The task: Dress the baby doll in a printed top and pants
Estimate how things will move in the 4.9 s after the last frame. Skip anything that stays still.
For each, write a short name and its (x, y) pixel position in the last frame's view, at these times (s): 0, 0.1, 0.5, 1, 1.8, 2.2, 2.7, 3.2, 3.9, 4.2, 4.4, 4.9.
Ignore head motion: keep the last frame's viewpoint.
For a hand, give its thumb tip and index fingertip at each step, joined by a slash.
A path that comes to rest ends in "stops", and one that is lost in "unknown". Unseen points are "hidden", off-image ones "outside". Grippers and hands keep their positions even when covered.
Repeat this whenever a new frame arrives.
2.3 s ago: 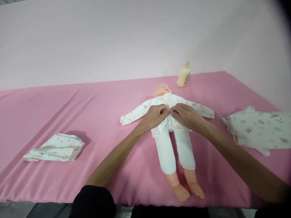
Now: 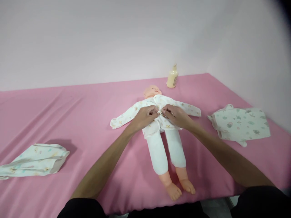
left hand: (162, 114)/(159, 117) (162, 114)/(160, 117) (160, 113)/(160, 115) (160, 114)/(160, 116) (160, 114)/(160, 116) (161, 114)/(159, 116) (159, 114)/(160, 117) (160, 112)/(159, 118) (159, 111)/(159, 115) (159, 110)/(158, 115) stops

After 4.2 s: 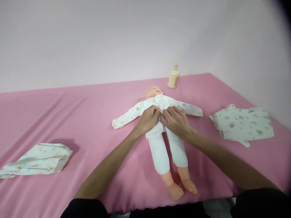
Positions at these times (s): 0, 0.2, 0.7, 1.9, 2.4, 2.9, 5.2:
printed baby top: (161, 111) (161, 112) (160, 113) (161, 113) (161, 113) (160, 118) (161, 117)
left hand: (160, 110)/(159, 115) (160, 109)/(159, 114) (159, 108)/(160, 111) (161, 131)/(162, 121) (161, 130)/(164, 128) (150, 100)/(151, 101) (154, 99)/(155, 98)
right hand: (165, 114)/(166, 120) (164, 114)/(164, 118) (163, 113)/(161, 114) (175, 129)/(172, 132) (171, 117)/(173, 122) (158, 98)/(155, 99) (164, 98)/(167, 97)

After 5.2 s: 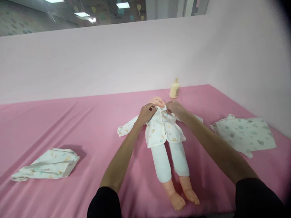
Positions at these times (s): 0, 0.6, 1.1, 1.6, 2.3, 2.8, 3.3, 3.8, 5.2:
right hand: (166, 108)/(168, 107) (165, 107)/(170, 108) (165, 107)/(166, 108) (164, 110)/(164, 109) (162, 107)/(165, 112) (162, 108)/(162, 112) (164, 109)/(159, 112) (162, 109)/(161, 112) (163, 109)/(163, 111)

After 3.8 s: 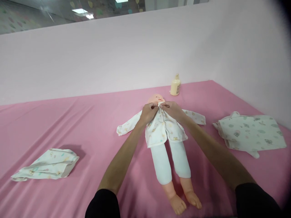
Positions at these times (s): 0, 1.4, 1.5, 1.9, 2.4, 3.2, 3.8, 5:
left hand: (159, 108)/(160, 107) (159, 106)/(158, 108) (159, 105)/(158, 108) (159, 105)/(158, 107) (159, 106)/(158, 108) (157, 106)/(158, 109) (158, 106)/(160, 110) (156, 106)/(156, 112)

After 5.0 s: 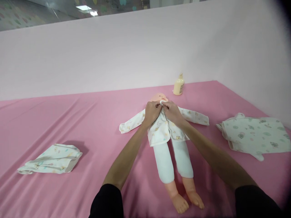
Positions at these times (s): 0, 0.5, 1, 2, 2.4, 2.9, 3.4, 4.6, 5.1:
left hand: (160, 106)/(159, 111) (160, 104)/(159, 109) (160, 103)/(160, 107) (160, 104)/(159, 107) (157, 106)/(157, 111) (159, 108)/(161, 106) (148, 110)/(148, 112) (144, 108)/(145, 108) (160, 122)/(156, 124)
right hand: (164, 106)/(161, 110) (165, 107)/(159, 109) (165, 108)/(158, 102) (164, 109)/(160, 105) (165, 110)/(159, 106) (168, 106)/(163, 101) (166, 110)/(166, 115) (183, 111)/(185, 114) (173, 121)/(176, 122)

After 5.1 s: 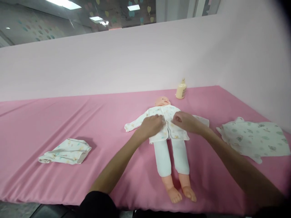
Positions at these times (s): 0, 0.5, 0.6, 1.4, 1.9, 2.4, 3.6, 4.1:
printed baby pants: (67, 152) (67, 152) (67, 152) (62, 152) (61, 151) (91, 128) (183, 117) (175, 121)
left hand: (162, 122)/(158, 124) (163, 141)/(166, 141) (163, 142)/(167, 143) (96, 143)/(89, 138) (87, 146)/(83, 141) (80, 133)/(74, 124) (146, 128)/(156, 106) (210, 187)/(190, 121)
right hand: (174, 121)/(177, 122) (175, 137)/(175, 142) (175, 139)/(176, 144) (183, 148)/(181, 145) (184, 149)/(181, 146) (176, 144)/(174, 138) (209, 91)/(205, 101) (180, 122)/(182, 124)

